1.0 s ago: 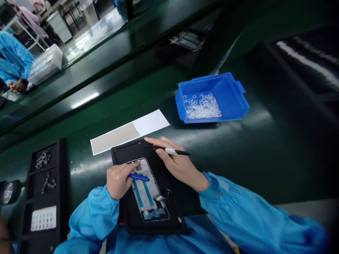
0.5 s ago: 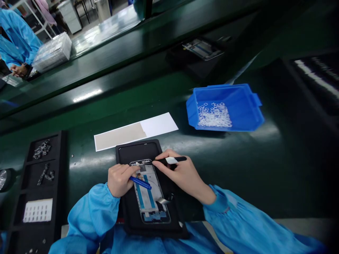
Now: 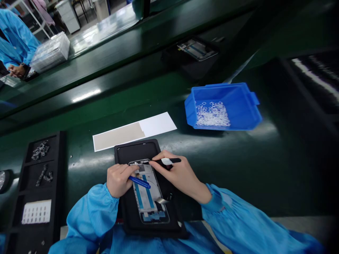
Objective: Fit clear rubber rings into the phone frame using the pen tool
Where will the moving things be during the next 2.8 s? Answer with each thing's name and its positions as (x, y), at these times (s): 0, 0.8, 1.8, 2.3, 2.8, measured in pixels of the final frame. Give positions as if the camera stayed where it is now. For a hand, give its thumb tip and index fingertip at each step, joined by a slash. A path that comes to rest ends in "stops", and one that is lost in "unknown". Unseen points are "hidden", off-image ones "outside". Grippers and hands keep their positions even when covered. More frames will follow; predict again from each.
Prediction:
blue pen tool: (139, 182) (140, 182) (145, 180) (132, 183) (126, 205)
black tweezers with white label: (166, 161) (165, 165) (179, 158) (182, 159) (174, 158)
left hand: (132, 168)/(138, 168) (132, 168)/(139, 168) (132, 168)/(141, 163) (120, 171)/(129, 165) (129, 207)/(119, 182)
right hand: (151, 159)/(153, 164) (150, 161)/(152, 166) (160, 153)/(160, 155) (169, 148)/(160, 139) (163, 149)/(154, 142)

